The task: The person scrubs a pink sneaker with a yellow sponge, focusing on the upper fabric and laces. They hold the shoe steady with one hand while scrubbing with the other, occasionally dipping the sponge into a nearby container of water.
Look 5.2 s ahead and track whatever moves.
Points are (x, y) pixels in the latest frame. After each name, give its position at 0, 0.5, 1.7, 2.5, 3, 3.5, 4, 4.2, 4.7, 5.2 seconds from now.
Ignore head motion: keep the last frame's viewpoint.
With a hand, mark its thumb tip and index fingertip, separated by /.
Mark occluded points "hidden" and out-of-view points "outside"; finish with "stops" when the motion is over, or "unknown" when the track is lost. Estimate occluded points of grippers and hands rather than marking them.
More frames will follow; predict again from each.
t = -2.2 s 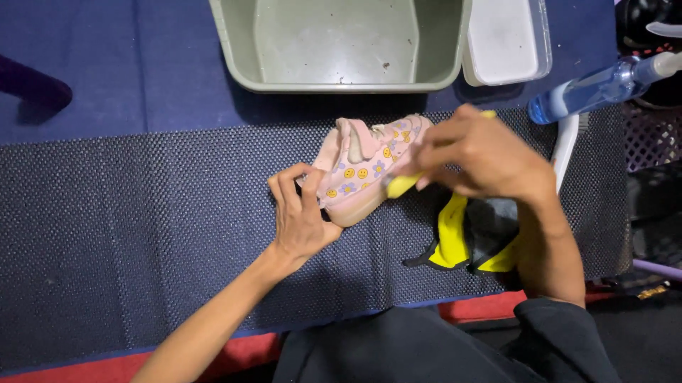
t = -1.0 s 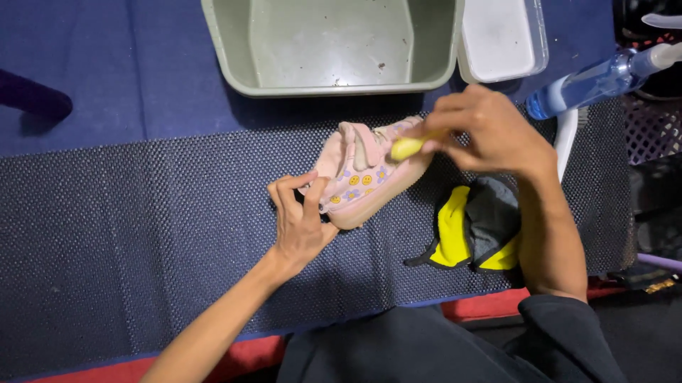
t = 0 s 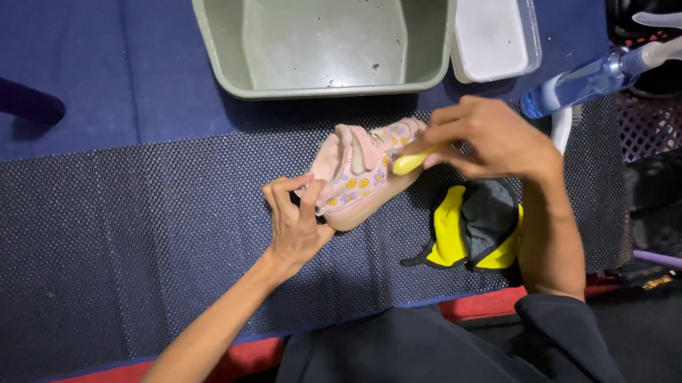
yellow scrub brush: (420, 159) (419, 165) (402, 180) (381, 201) (395, 190) (382, 204) (398, 186) (399, 180) (404, 164) (410, 155)
left hand: (342, 205)/(318, 182) (337, 204)/(317, 181) (334, 205)/(315, 178) (360, 216)/(314, 175) (362, 216)/(315, 170) (370, 233)/(321, 184) (373, 238)/(322, 184) (370, 229)/(317, 181) (342, 210)/(315, 180) (345, 206)/(320, 183)
right hand: (427, 163)/(411, 152) (424, 172)/(401, 158) (414, 175)/(386, 173) (403, 193)/(372, 190) (404, 193)/(384, 183) (390, 211)/(362, 204) (404, 186)/(381, 190) (402, 186)/(385, 192) (419, 160)/(403, 162) (414, 158)/(404, 147)

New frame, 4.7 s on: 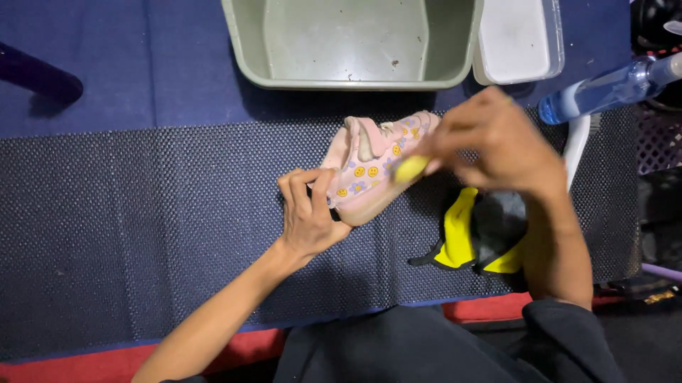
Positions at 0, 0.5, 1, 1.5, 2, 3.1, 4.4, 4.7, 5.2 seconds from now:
yellow scrub brush: (421, 162) (427, 152) (432, 139) (451, 138) (445, 148) (537, 58) (448, 159) (452, 140) (436, 163)
left hand: (353, 204)/(329, 173) (355, 201)/(333, 176) (361, 213)/(342, 180) (355, 207)/(339, 170) (349, 206)/(337, 169) (354, 204)/(331, 159) (346, 199)/(338, 167) stops
right hand: (437, 158)/(421, 159) (432, 156)/(422, 144) (430, 146)/(427, 137) (447, 147)/(438, 135) (440, 158)/(432, 146) (528, 62)/(535, 46) (453, 160)/(446, 161) (454, 145)/(455, 141) (435, 170)/(432, 167)

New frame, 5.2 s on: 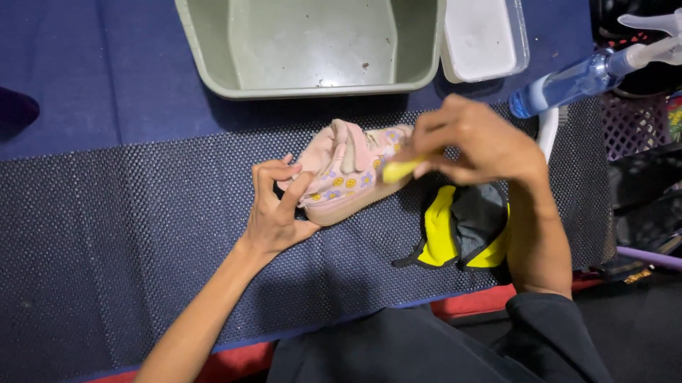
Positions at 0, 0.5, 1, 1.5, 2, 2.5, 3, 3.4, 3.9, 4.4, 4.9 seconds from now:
yellow scrub brush: (409, 166) (409, 165) (411, 154) (404, 154) (386, 177) (369, 194) (371, 179) (369, 180) (384, 169) (399, 156) (403, 170)
left hand: (329, 206)/(314, 175) (328, 205)/(318, 177) (331, 206)/(318, 180) (329, 205)/(316, 177) (330, 203)/(315, 174) (332, 204)/(312, 172) (330, 205)/(317, 176) (332, 206)/(321, 180) (342, 208)/(328, 191) stops
right hand: (409, 172)/(406, 169) (408, 174)/(398, 170) (416, 160)/(415, 155) (404, 160)/(395, 154) (390, 178)/(396, 177) (381, 186)/(386, 194) (399, 175)/(400, 180) (396, 187)/(395, 192) (409, 172)/(392, 176) (406, 161)/(391, 147) (416, 177)/(397, 164)

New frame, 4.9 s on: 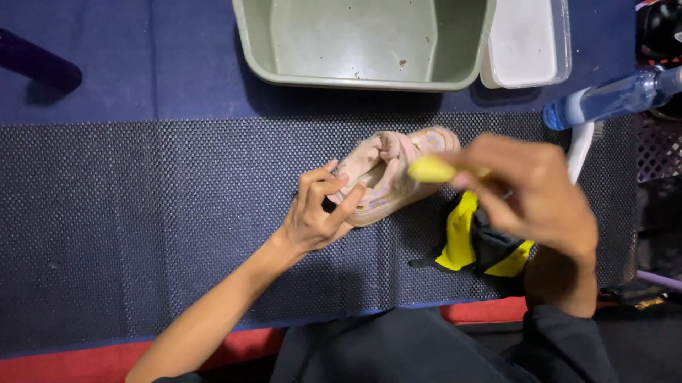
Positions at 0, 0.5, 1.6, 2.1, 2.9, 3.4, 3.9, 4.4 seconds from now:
yellow scrub brush: (442, 169) (416, 187) (387, 193) (372, 200) (387, 212) (385, 211) (380, 213) (368, 221)
left hand: (363, 201)/(360, 187) (363, 198)/(353, 180) (366, 200)/(347, 173) (367, 201)/(345, 173) (363, 205)/(348, 180) (364, 206)/(349, 181) (368, 212)/(348, 176) (369, 220)/(354, 178)
right hand: (455, 177)/(437, 163) (427, 190)/(412, 183) (398, 195)/(394, 202) (395, 208)/(388, 215) (404, 216)/(391, 222) (399, 218)/(391, 221) (386, 215)/(383, 220) (381, 221)/(379, 228)

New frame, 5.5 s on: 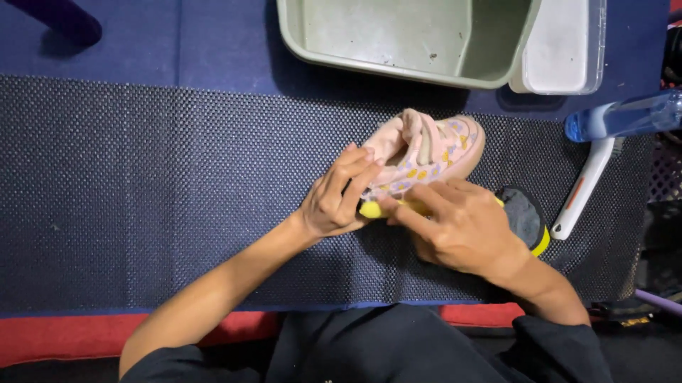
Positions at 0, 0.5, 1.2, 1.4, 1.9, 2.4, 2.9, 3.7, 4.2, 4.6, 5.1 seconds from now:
pink patterned sneaker: (419, 160) (417, 155) (415, 154) (410, 152) (408, 152) (412, 151) (413, 155) (408, 184) (413, 183) (414, 191) (413, 193)
yellow scrub brush: (392, 206) (398, 196) (393, 206) (426, 181) (428, 178) (430, 184) (393, 202) (467, 193) (488, 195) (506, 203) (514, 199)
left hand: (390, 201)/(383, 163) (394, 197)/(374, 157) (390, 208)/(366, 154) (395, 197)/(364, 151) (389, 194)/(365, 147) (389, 195)/(369, 150) (388, 197)/(374, 152) (372, 217)/(376, 175) (377, 228)/(376, 166) (379, 230)/(376, 183) (379, 225)/(380, 192)
right hand: (408, 212)/(402, 214) (420, 192)/(416, 199) (418, 204)/(401, 203) (442, 183)/(427, 187) (445, 180)/(429, 185) (445, 182)/(423, 191) (401, 208)/(387, 207) (478, 189)/(474, 190) (511, 192)/(507, 203) (510, 207)/(496, 193) (513, 204)/(508, 191)

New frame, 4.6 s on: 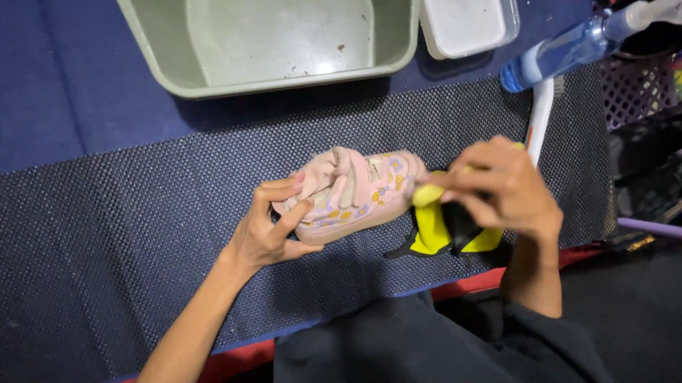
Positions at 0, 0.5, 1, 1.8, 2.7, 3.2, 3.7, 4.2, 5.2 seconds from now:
yellow scrub brush: (438, 189) (448, 182) (447, 187) (456, 172) (444, 175) (428, 195) (432, 182) (439, 169) (438, 178)
left hand: (327, 245)/(307, 202) (327, 239)/(313, 209) (325, 242)/(312, 213) (325, 241)/(317, 218) (327, 238)/(323, 225) (324, 245)/(325, 228) stops
right hand: (443, 193)/(426, 182) (447, 187)/(440, 175) (444, 192)/(440, 179) (453, 177)/(443, 160) (442, 177)/(431, 165) (427, 194)/(414, 184) (429, 184)/(416, 174) (436, 171)/(420, 156) (438, 183)/(420, 172)

